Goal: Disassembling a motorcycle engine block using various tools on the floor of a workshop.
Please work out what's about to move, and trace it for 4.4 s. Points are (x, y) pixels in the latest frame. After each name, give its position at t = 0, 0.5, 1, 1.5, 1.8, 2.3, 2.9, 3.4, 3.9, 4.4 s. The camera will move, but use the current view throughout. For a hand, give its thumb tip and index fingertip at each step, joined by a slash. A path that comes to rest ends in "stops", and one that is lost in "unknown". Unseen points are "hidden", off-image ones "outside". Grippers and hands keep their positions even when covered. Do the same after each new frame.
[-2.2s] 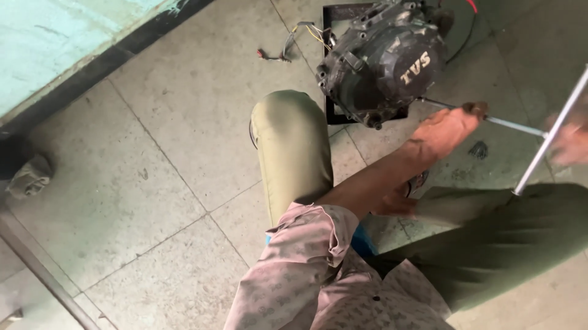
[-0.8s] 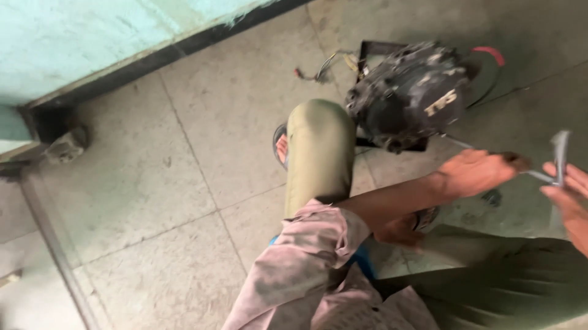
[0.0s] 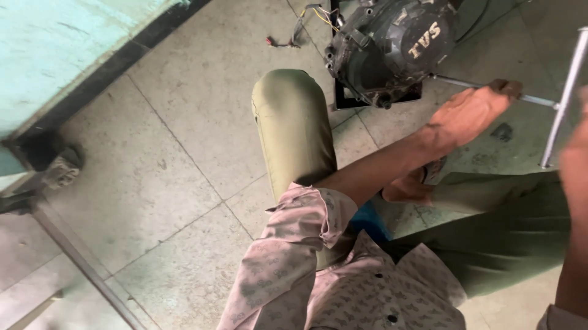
steel T-handle socket wrench: (535, 100) (539, 102) (530, 102) (531, 96) (531, 91) (521, 92) (524, 90) (510, 104) (522, 104) (518, 107)
left hand: (493, 102)/(511, 88) (507, 101)/(519, 95) (495, 103)/(511, 92) (482, 102)/(497, 85) (478, 102)/(487, 91) (471, 99)/(488, 79) (470, 93)/(482, 81) (470, 107)/(493, 94) (471, 109)/(503, 90) (470, 111)/(496, 90)

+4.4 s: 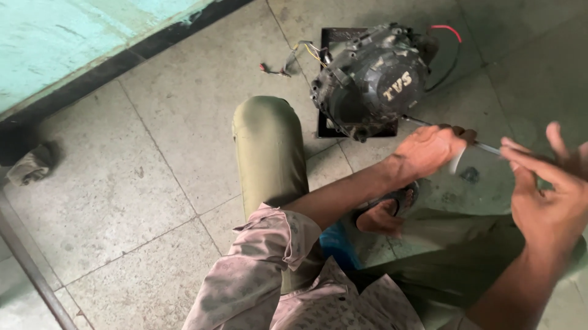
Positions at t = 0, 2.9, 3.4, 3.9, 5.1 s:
steel T-handle socket wrench: (487, 148) (482, 141) (480, 141) (432, 109) (462, 140)
left hand: (449, 149)/(470, 133) (426, 111)/(428, 107) (420, 117)/(425, 113) (421, 123)/(439, 111) (413, 137)/(425, 133)
right hand: (517, 164)/(515, 145) (468, 191)/(482, 199) (480, 188)/(461, 183) (492, 145)/(480, 147) (484, 204)/(459, 183)

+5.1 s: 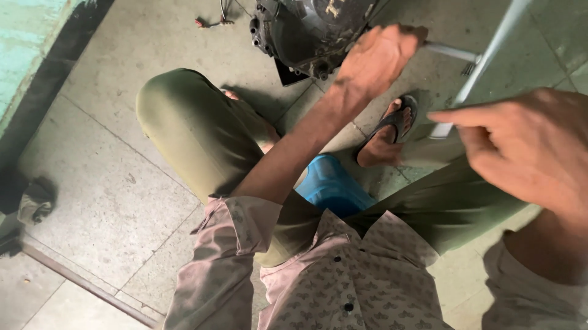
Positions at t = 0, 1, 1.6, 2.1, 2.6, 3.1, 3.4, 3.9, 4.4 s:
steel T-handle socket wrench: (452, 51) (453, 40) (464, 30) (463, 34) (461, 27) (458, 42) (466, 20) (473, 41) outside
left hand: (396, 61)/(408, 54) (402, 47)/(403, 38) (401, 38)/(409, 29) (412, 38)/(431, 22) (430, 37)/(424, 19) (438, 36)/(442, 22) (438, 29)/(451, 17) (438, 36)/(439, 30) (450, 9)/outside
right hand: (483, 121)/(453, 102) (495, 93)/(451, 89) (535, 97)/(501, 80) (503, 44)/(488, 38) (511, 29)/(494, 33) (521, 34)/(506, 27) (549, 12)/(563, 1) (459, 53)/(468, 43) (370, 53)/(380, 59)

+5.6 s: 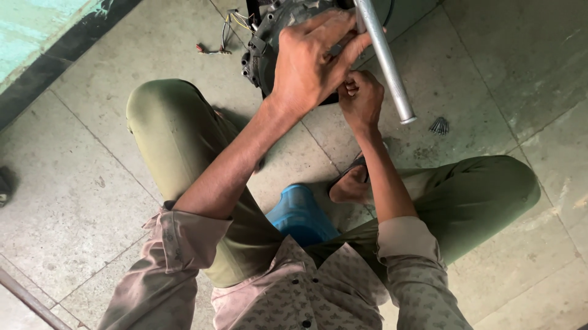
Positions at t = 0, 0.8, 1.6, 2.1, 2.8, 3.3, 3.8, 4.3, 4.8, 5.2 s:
steel T-handle socket wrench: (364, 22) (291, 50) hidden hidden (323, 109) (256, 107) outside outside (282, 55) (268, 63)
long engine cover bolt: hidden (514, 91) (456, 142) hidden hidden hidden hidden hidden hidden hidden
left hand: (371, 41)/(363, 17) (353, 59)/(333, 61) unknown
right hand: (339, 82)/(344, 80) (543, 102)/(555, 93) (458, 147)/(461, 146) (421, 139)/(426, 138) (419, 139)/(427, 147) outside outside outside (295, 52)/(300, 47) (281, 66)/(288, 57)

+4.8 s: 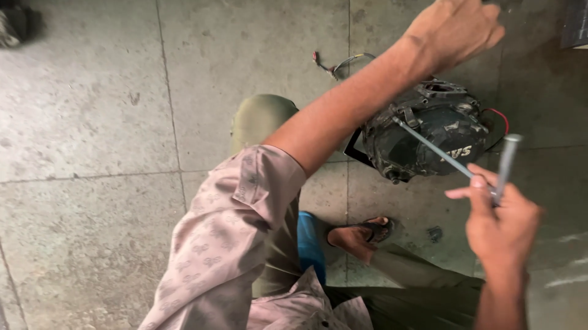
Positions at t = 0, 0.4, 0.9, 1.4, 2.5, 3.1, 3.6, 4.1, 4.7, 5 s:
steel T-handle socket wrench: (455, 165) (444, 164) (448, 164) (454, 156) (460, 169) (470, 177) (461, 156) (492, 108) (466, 183) (478, 162)
left hand: (473, 29)/(480, 27) (473, 17)/(473, 21) (480, 14)/(483, 14) (456, 102)/(499, 57) (465, 161)/(460, 152) (460, 187)/(462, 176) (463, 162)/(448, 159) (460, 119)/(436, 102) (443, 165)/(450, 154) (474, 166)/(475, 150)
right hand: (476, 178)/(470, 170) (462, 181)/(462, 173) (477, 157)/(452, 151) (459, 162)/(439, 160) (490, 172)/(488, 148) (475, 187)/(467, 191) (575, 178)/outside (511, 129)/(513, 127) (489, 210)/(503, 183) outside

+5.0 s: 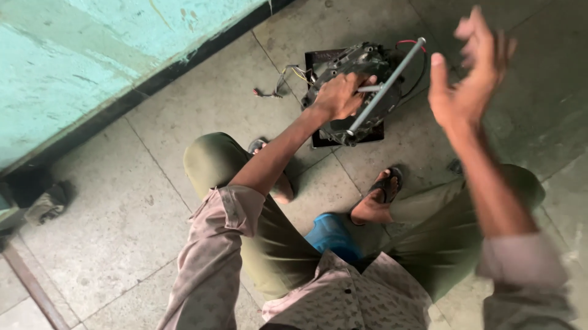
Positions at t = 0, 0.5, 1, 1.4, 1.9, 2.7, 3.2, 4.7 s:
steel T-handle socket wrench: (370, 89) (382, 85) (370, 79) (383, 77) (387, 68) (369, 85) (363, 88) (352, 83)
left hand: (366, 93)/(364, 82) (359, 101)/(355, 91) (386, 78)/(381, 69) (390, 84)/(378, 68) (387, 88)/(382, 73) (368, 95)/(376, 88) (349, 95)/(352, 84) (344, 88)/(344, 80)
right hand: (412, 74)/(443, 37) (382, 109)/(357, 86) (347, 84)/(345, 63) (366, 115)/(364, 106) (410, 76)/(417, 51) (395, 72)/(390, 55) (383, 89)/(364, 69) (369, 88)/(345, 71)

